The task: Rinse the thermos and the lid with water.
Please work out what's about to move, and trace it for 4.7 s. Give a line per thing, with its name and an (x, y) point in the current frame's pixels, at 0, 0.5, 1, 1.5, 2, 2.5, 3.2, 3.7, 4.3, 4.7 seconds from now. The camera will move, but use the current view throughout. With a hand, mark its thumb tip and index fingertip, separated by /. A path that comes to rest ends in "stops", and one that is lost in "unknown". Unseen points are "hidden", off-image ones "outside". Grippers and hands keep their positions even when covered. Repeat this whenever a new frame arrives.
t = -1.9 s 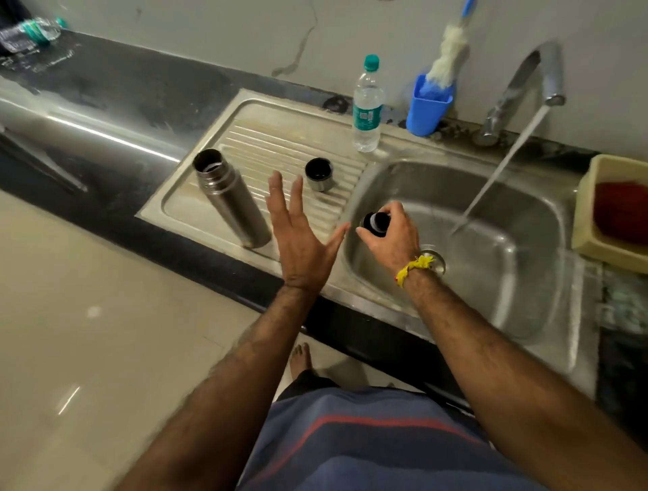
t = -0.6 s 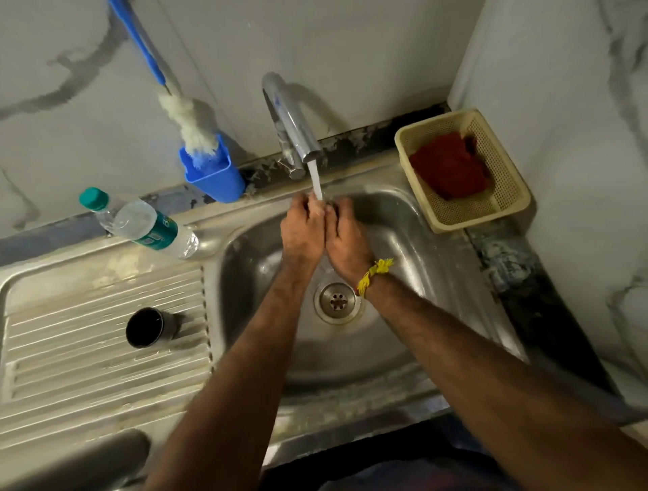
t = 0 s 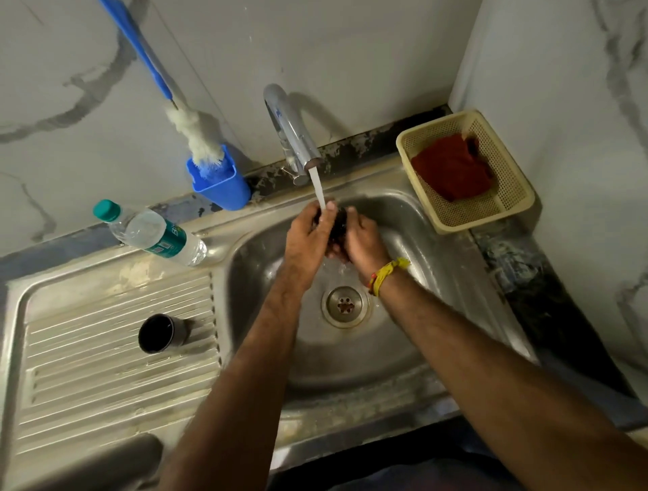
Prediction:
black thermos stopper: (336, 223) (337, 228) (327, 222) (324, 234) (320, 248) (248, 346) (204, 426) hidden hidden hidden
steel cup lid with black lining: (162, 333) (162, 333) (162, 333) (162, 333) (162, 333) (162, 333) (160, 334) (242, 297) (331, 210) (322, 224)
left hand: (329, 205)/(336, 208) (330, 217)/(326, 211) (304, 215)/(326, 217) (312, 232)/(314, 223) (331, 273)/(315, 246) (268, 346)/(243, 336) (228, 429)/(188, 420) (220, 376)/(161, 365) (324, 215)/(328, 207) (313, 222)/(310, 209)
right hand: (350, 207)/(329, 227) (342, 210)/(318, 223) (321, 222)/(329, 208) (331, 216)/(329, 228) (313, 251)/(326, 235) (317, 291)/(321, 289) (175, 361)/(159, 338) (247, 321)/(250, 311) (346, 244)/(333, 236) (334, 253)/(315, 250)

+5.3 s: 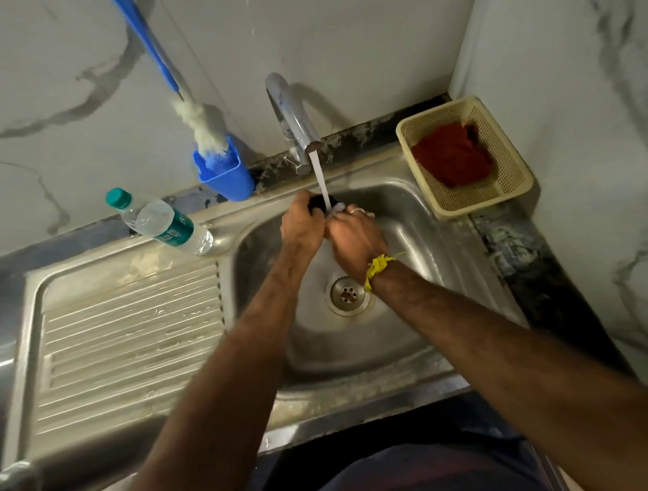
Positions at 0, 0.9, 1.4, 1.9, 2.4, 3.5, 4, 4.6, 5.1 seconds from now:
steel cup lid with black lining: (322, 207) (339, 214) (333, 217) (339, 211) (337, 224) (339, 237) (352, 251) (349, 248) (349, 257)
left hand: (311, 211)/(318, 200) (335, 193)/(336, 201) (321, 201)/(330, 199) (356, 211)/(345, 200) (332, 195)/(328, 211) (287, 207)/(286, 192) (298, 200)/(291, 167) (299, 200)/(295, 169) (283, 225)/(271, 192)
right hand: (337, 228)/(327, 218) (338, 198)/(326, 213) (341, 201)/(326, 214) (354, 199)/(339, 214) (337, 196)/(333, 211) (339, 216)/(336, 232) (351, 233)/(346, 255) (351, 231)/(346, 251) (341, 244)/(351, 253)

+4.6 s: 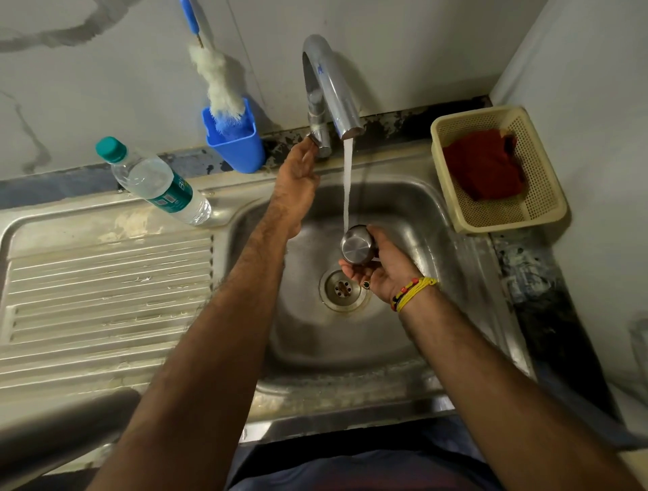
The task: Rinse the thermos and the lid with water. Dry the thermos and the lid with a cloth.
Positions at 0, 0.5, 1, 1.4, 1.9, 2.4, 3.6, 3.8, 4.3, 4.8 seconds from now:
steel thermos flask: (59, 430) (59, 430) (59, 430) (59, 430) (42, 412) outside (385, 260) (382, 269) (359, 263) (333, 330)
steel cup lid with black lining: (358, 245) (357, 254) (245, 295) (181, 315) stops
red cloth: (484, 164) (484, 164) (484, 164) (484, 164) (484, 164) (484, 164) (475, 151) (469, 145) (517, 166) (423, 260)
left hand: (315, 185)/(316, 149) (294, 210)/(287, 171) (145, 370)/(127, 347) (103, 460)/(72, 489) (83, 427)/(3, 448) (40, 426)/outside (415, 247)/(390, 243) (410, 253)/(382, 247) (388, 255)/(368, 242) (337, 316)/(337, 295)
right hand: (364, 228)/(355, 248) (352, 240)/(359, 251) (224, 323)/(246, 279) (169, 352)/(182, 299) (198, 328)/(220, 302) (266, 296)/(274, 290) (462, 168)/(476, 163) (468, 162)/(481, 150) (593, 129)/(533, 138) (411, 277)/(429, 240)

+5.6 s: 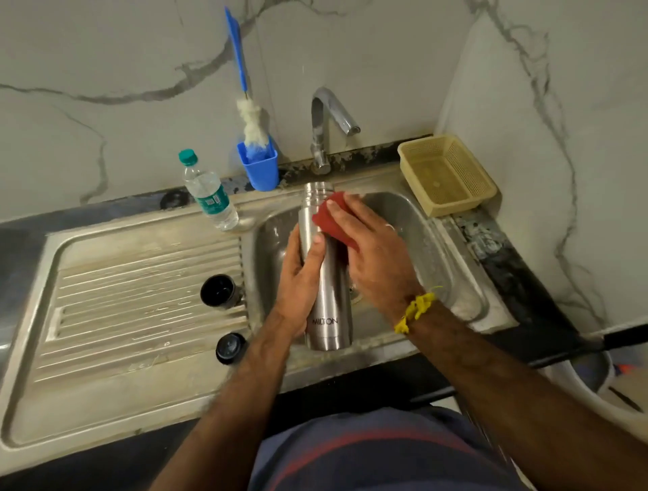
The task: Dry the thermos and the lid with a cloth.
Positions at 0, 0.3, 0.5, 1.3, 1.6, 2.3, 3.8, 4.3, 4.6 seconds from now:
steel thermos flask: (326, 269) (329, 273) (322, 254) (318, 225) (310, 227) (301, 230) (328, 280) (319, 247) (321, 242)
red cloth: (335, 220) (352, 227) (343, 229) (355, 258) (357, 275) (347, 268) (340, 205) (342, 241) (345, 251)
left hand: (324, 235)/(322, 223) (324, 238)/(329, 230) (318, 219)/(323, 218) (312, 195)/(313, 199) (321, 201)/(308, 201) (311, 203)/(307, 216) (327, 251)/(328, 239) (314, 217)/(323, 222) (313, 215)/(322, 219)
right hand: (345, 234)/(336, 199) (358, 233)/(352, 195) (349, 250)/(338, 209) (366, 281)/(345, 243) (373, 293)/(347, 260) (359, 285)/(338, 249) (353, 222)/(337, 184) (357, 266)/(334, 228) (364, 273)/(335, 244)

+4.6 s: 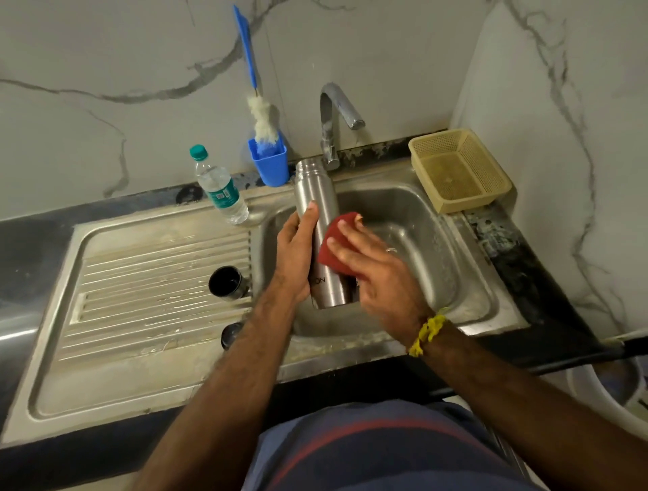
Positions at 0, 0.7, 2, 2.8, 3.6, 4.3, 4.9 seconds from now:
steel thermos flask: (323, 235) (307, 214) (329, 249) (331, 269) (311, 220) (292, 208) (312, 228)
red cloth: (339, 242) (337, 256) (346, 223) (348, 224) (346, 256) (345, 271) (342, 252)
left hand: (314, 208)/(324, 213) (310, 185)/(308, 203) (332, 227)/(330, 221) (331, 242)/(332, 230) (319, 196)/(304, 203) (294, 186)/(291, 198) (315, 200)/(304, 212)
right hand: (363, 266)/(335, 237) (366, 283)/(336, 250) (363, 243)/(347, 203) (364, 243)/(351, 203) (368, 272)/(343, 234) (363, 282)/(340, 245) (358, 270)/(343, 232)

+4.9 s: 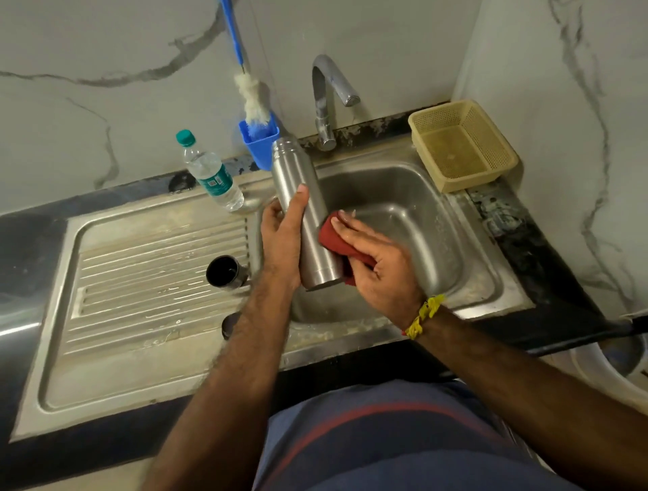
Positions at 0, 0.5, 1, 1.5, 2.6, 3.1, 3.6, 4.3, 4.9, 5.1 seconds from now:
steel thermos flask: (307, 216) (322, 225) (331, 241) (324, 254) (308, 215) (291, 202) (293, 207) (322, 238) (328, 249) (330, 252)
red cloth: (339, 240) (337, 214) (340, 205) (334, 176) (327, 236) (332, 253) (336, 245) (336, 212) (352, 176) (351, 181)
left hand: (308, 186)/(298, 198) (320, 205)/(317, 210) (331, 228)/(321, 220) (318, 236)/(319, 220) (298, 193)/(320, 203) (306, 184)/(297, 193) (297, 187)/(317, 205) (319, 221)/(327, 222) (329, 233)/(321, 204) (328, 234)/(323, 207)
right hand: (356, 258)/(339, 219) (357, 239)/(338, 200) (354, 230)/(341, 196) (344, 192)/(334, 158) (350, 264)/(318, 241) (359, 278)/(327, 251) (357, 263)/(337, 233) (351, 234)/(335, 199) (366, 187)/(353, 153) (365, 201)/(354, 164)

